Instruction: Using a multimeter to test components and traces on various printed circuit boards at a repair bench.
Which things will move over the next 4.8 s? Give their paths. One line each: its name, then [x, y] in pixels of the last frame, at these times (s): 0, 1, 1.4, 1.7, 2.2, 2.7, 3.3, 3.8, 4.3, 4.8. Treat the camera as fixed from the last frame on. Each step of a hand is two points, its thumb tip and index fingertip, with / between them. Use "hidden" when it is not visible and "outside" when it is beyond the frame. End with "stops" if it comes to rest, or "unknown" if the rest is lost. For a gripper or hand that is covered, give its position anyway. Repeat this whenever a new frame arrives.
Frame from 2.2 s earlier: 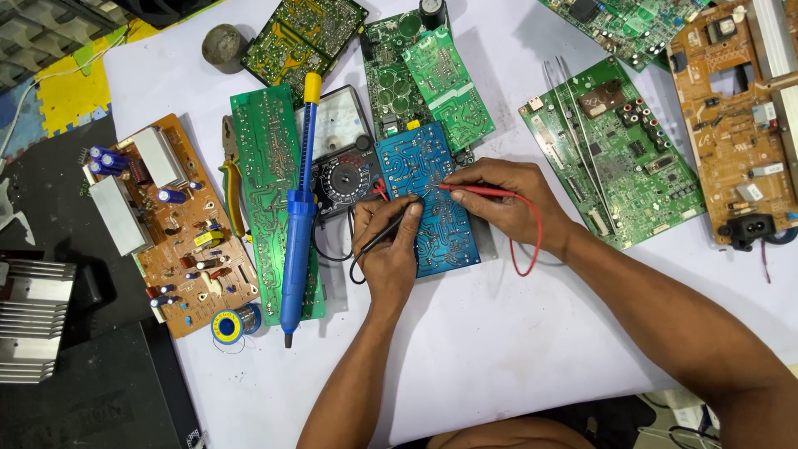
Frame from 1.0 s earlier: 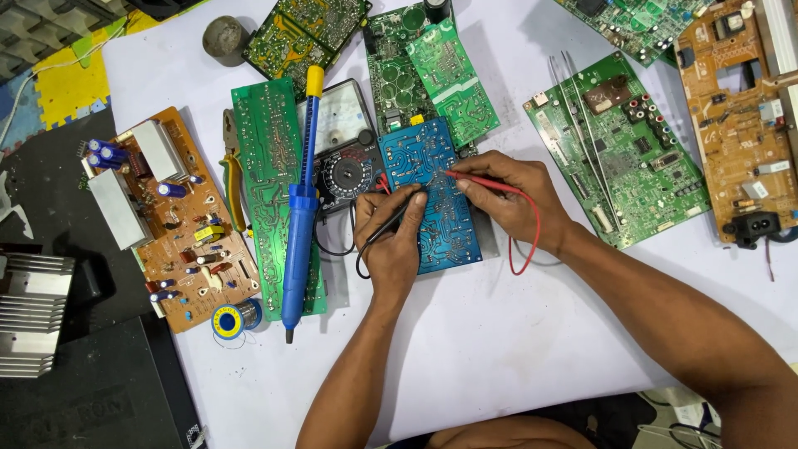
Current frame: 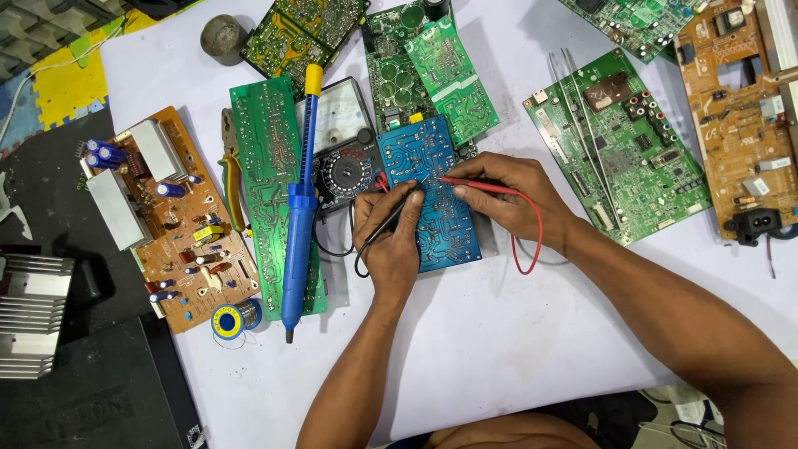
red multimeter probe: [479, 186] [475, 186] [478, 179] [480, 181] [481, 183] [487, 185] [495, 188] [489, 187] [492, 189] [491, 182]
left hand: [416, 194]/[411, 183] [420, 196]/[415, 187] [418, 196]/[415, 187] [420, 197]/[415, 188] [418, 194]/[414, 185] [426, 208]/[424, 200] [424, 208]/[423, 202] [422, 206]/[423, 202] [422, 207]/[423, 201] [427, 210]/[427, 205]
right hand: [454, 184]/[448, 170] [454, 186]/[448, 171] [458, 178]/[449, 163] [460, 179]/[451, 166] [459, 181]/[452, 168] [462, 192]/[460, 183] [472, 200]/[466, 192] [471, 199]/[463, 189] [468, 202]/[463, 194] [471, 191]/[462, 181]

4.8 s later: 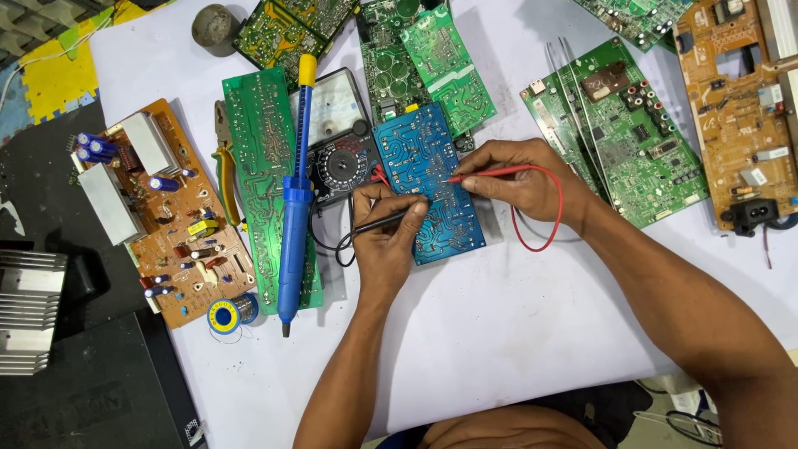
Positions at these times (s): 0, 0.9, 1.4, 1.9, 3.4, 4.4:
left hand: [423, 202]/[424, 197] [408, 194]/[409, 187] [419, 194]/[413, 184] [415, 193]/[409, 181] [431, 227]/[427, 215] [432, 225]/[432, 216]
right hand: [467, 183]/[458, 172] [461, 181]/[452, 169] [457, 176]/[449, 161] [456, 173]/[449, 157] [482, 200]/[475, 193] [478, 205]/[468, 195]

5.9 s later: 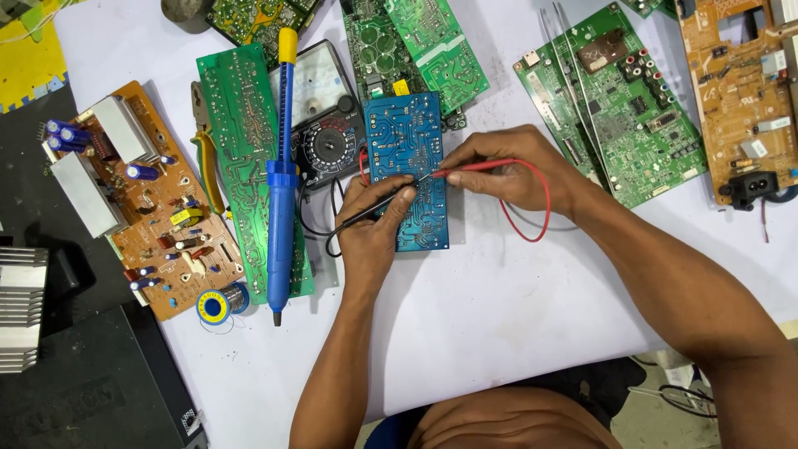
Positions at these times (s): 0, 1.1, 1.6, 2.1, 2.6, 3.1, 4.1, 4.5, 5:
red multimeter probe: [471, 167] [471, 161] [483, 148] [483, 146] [480, 151] [472, 150] stops
left hand: [414, 189]/[410, 177] [405, 180]/[399, 170] [408, 182]/[405, 172] [410, 167]/[400, 156] [409, 165]/[401, 156] [398, 171]/[398, 163] stops
right hand: [448, 182]/[441, 167] [444, 167]/[441, 153] [462, 153]/[458, 138] [458, 148]/[457, 138] [455, 152]/[454, 144] [447, 153]/[443, 137] [453, 157]/[450, 147] [445, 165]/[440, 152] [445, 161]/[440, 148]

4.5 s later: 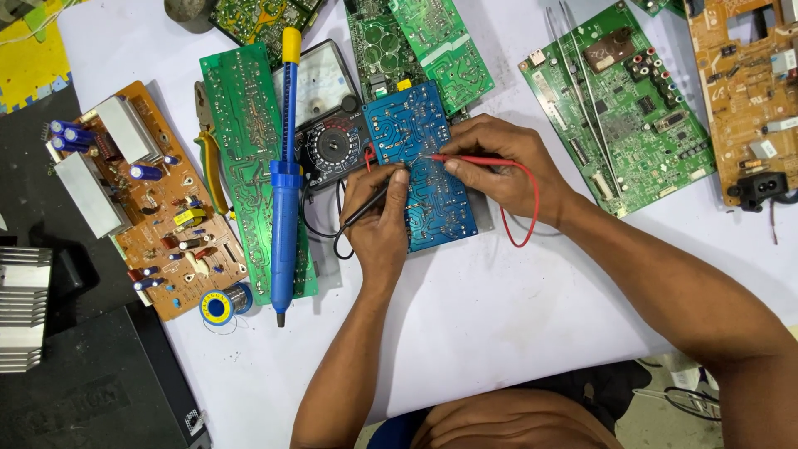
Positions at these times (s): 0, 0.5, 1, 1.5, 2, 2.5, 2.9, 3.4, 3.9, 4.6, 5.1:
black multimeter probe: [370, 203] [370, 198] [379, 195] [378, 192] [388, 195] [386, 197] [382, 195] [381, 194] [367, 202] [372, 202] [374, 199]
left hand: [401, 172]/[402, 165] [401, 169]/[401, 161] [411, 169]/[405, 157] [409, 170]/[403, 153] [421, 171]/[414, 157] [419, 172]/[413, 157] [411, 172]/[407, 158] [410, 170]/[404, 156] [396, 172]/[398, 162] [405, 175]/[405, 163] [404, 174]/[404, 161]

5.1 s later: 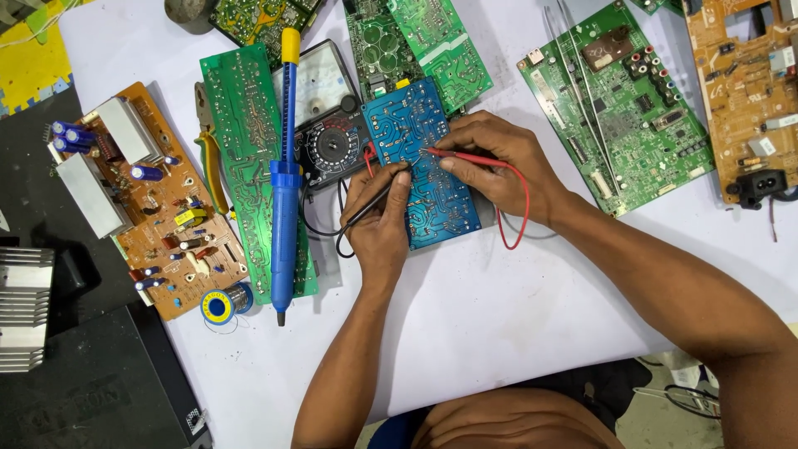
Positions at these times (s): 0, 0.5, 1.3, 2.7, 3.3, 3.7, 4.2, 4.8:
red multimeter probe: [466, 157] [464, 163] [478, 151] [468, 150] [456, 141] [446, 148] [457, 143] [455, 134]
left hand: [404, 174]/[404, 161] [404, 175]/[402, 163] [407, 172]/[403, 162] [400, 166]/[397, 155] [392, 165]/[388, 152] [395, 163]/[391, 148] [392, 161]/[388, 147] [400, 161]/[394, 148]
right hand: [443, 162]/[439, 144] [442, 165]/[439, 149] [450, 157]/[447, 144] [445, 151]/[440, 139] [430, 142]/[427, 128] [426, 145]/[420, 129] [432, 142]/[429, 131] [432, 131]/[429, 116]

